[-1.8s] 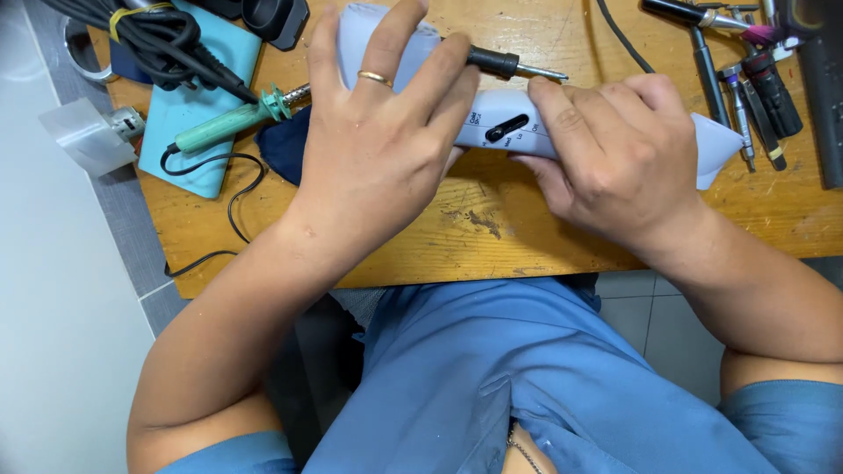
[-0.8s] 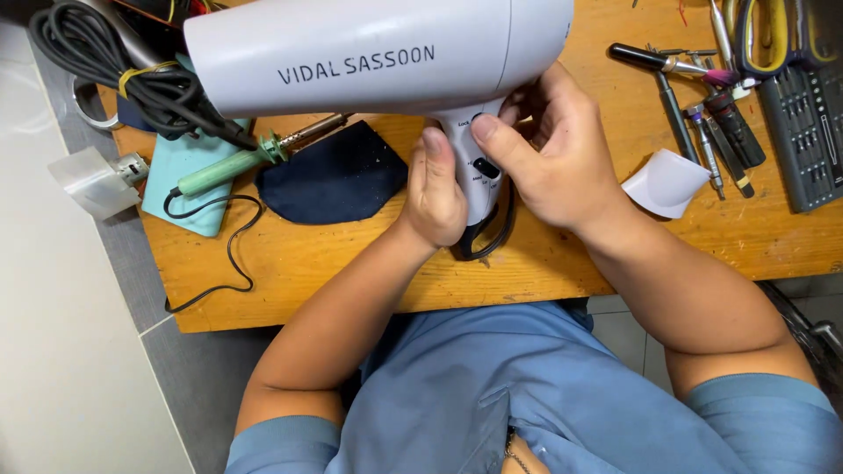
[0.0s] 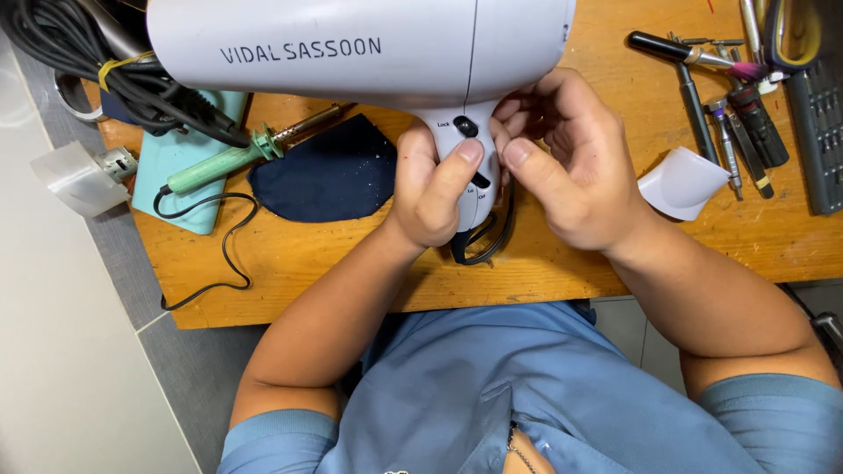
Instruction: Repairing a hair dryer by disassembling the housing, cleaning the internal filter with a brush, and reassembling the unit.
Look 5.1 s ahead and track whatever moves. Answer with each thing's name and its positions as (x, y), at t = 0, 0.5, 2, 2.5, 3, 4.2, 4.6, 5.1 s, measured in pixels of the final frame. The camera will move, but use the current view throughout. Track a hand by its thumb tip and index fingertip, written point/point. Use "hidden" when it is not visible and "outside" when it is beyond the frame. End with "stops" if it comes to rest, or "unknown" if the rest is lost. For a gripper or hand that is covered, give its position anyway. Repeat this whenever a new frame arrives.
lavender Vidal Sassoon hair dryer: (415, 55) (409, 58) (417, 72) (408, 63) (396, 57) (455, 63) (447, 52) (454, 58)
left hand: (479, 146)/(506, 156) (485, 136)/(503, 157) (477, 150)/(505, 169) (463, 139)/(504, 171) (445, 129)/(496, 176) (474, 146)/(517, 199) (468, 139)/(516, 183) (486, 134)/(520, 197)
right hand: (510, 142)/(510, 101) (507, 147)/(509, 95) (511, 152)/(506, 129) (513, 160)/(505, 118) (509, 165)/(499, 114) (515, 124)/(498, 149) (522, 126)/(501, 149) (516, 130)/(501, 150)

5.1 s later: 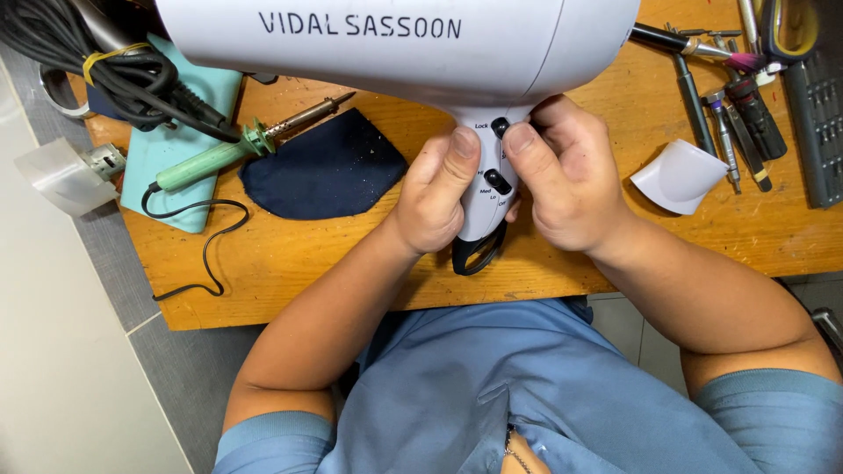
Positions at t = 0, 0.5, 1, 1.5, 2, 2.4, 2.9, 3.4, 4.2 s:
lavender Vidal Sassoon hair dryer: (448, 50) (454, 54) (459, 65) (458, 57) (460, 39) (461, 47) (460, 56) (451, 42) (463, 55)
left hand: (482, 127)/(517, 191) (476, 139)/(516, 198) (483, 150)/(526, 197) (489, 149)/(521, 208) (480, 143)/(517, 208) (480, 147)/(518, 198) (483, 152)/(527, 198) (475, 138)/(517, 209) (498, 151)/(515, 221)
right hand: (511, 124)/(497, 144) (506, 128)/(497, 143) (506, 125)/(490, 137) (507, 125)/(492, 135) (505, 125)/(495, 143) (512, 124)/(495, 146) (517, 134)/(497, 147) (511, 139)/(496, 144) (518, 106)/(496, 131)

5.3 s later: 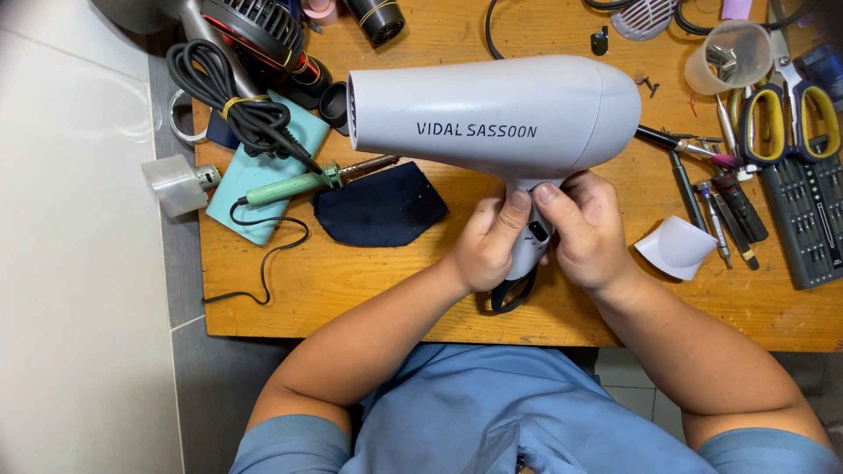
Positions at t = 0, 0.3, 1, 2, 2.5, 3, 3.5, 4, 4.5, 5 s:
lavender Vidal Sassoon hair dryer: (514, 132) (511, 128) (573, 38) (534, 46) (473, 64) (486, 78) (490, 81) (484, 86) (490, 97) (486, 90)
left hand: (523, 206)/(557, 244) (523, 199)/(554, 245) (569, 66)/(576, 102) (523, 83)/(544, 103) (462, 126)/(522, 171) (490, 139)/(526, 178) (487, 153)/(515, 186) (492, 145)/(527, 189) (499, 162)/(528, 206) (493, 152)/(523, 190)
right hand: (536, 184)/(524, 196) (538, 186)/(527, 198) (289, 461)/(300, 412) (411, 334)/(387, 318) (528, 143)/(523, 133) (531, 155)/(529, 152) (535, 156)/(531, 154) (531, 169)/(524, 152) stops

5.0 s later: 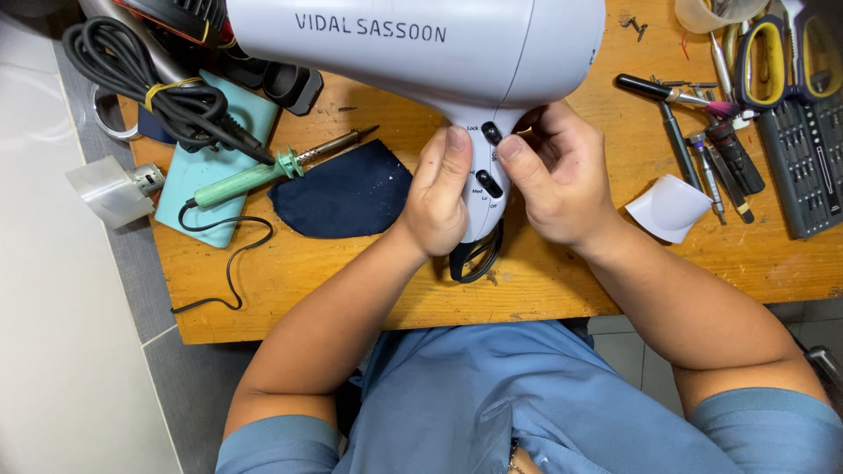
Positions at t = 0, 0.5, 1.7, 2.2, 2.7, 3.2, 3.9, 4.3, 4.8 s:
lavender Vidal Sassoon hair dryer: (450, 53) (458, 59) (440, 54) (441, 43) (458, 55) (459, 60) (469, 68) (470, 67) (455, 64)
left hand: (464, 127)/(502, 167) (470, 142)/(496, 178) (452, 130)/(500, 162) (468, 128)/(498, 178) (469, 129)/(498, 190) (476, 146)/(497, 200) (482, 151)/(495, 209) (488, 145)/(500, 204) (476, 135)/(506, 189)
right hand: (506, 141)/(500, 125) (507, 135)/(501, 120) (479, 171)/(500, 133) (485, 171)/(497, 136) (514, 139)/(503, 127) (515, 143)/(503, 127) (523, 145)/(506, 123) (511, 138)/(505, 131) (507, 139)/(501, 133)

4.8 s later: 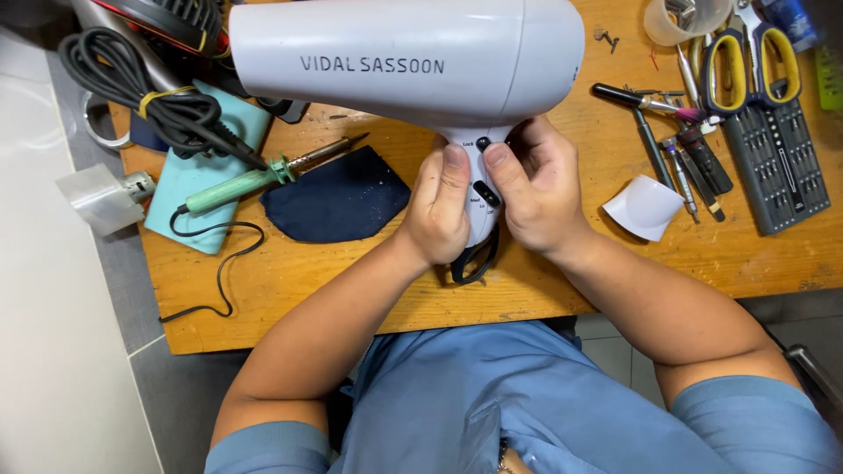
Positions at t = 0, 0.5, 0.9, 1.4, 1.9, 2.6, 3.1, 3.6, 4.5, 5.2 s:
lavender Vidal Sassoon hair dryer: (441, 72) (453, 80) (448, 77) (447, 79) (453, 84) (450, 78) (449, 75) (452, 79) (543, 88) (517, 138)
left hand: (462, 138)/(492, 189) (472, 150)/(488, 203) (468, 140)/(487, 197) (469, 140)/(490, 198) (472, 157)/(486, 209) (466, 153)/(488, 203) (466, 148)/(488, 205) (473, 149)/(496, 200) (469, 148)/(493, 164) (305, 63)/(336, 43)
right hand: (492, 143)/(486, 137) (492, 142)/(484, 129) (490, 142)/(484, 127) (494, 146)/(486, 123) (493, 138)/(482, 119) (494, 139)/(486, 122) (498, 142)/(486, 129) (490, 138)/(484, 118) (657, 162)/(637, 33) (668, 131)/(668, 32)

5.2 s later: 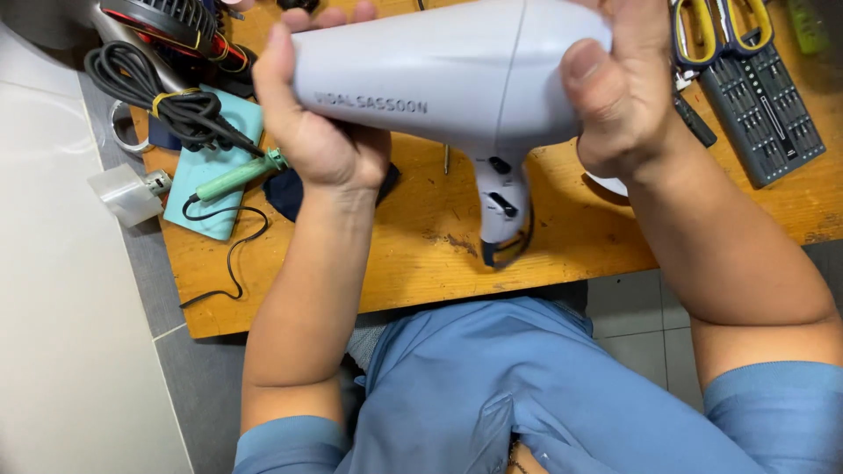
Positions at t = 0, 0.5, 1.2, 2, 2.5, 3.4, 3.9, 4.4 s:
lavender Vidal Sassoon hair dryer: (461, 86) (362, 110) (367, 147) (362, 138) (425, 93) (456, 153) (478, 143) (477, 108)
right hand: (590, 59)/outside (463, 211)/(453, 163) (443, 198)/(440, 134) (417, 183)/(419, 115) (572, 58)/outside (535, 146)/(544, 130) (535, 214)/(579, 121) (494, 171)/(581, 72)

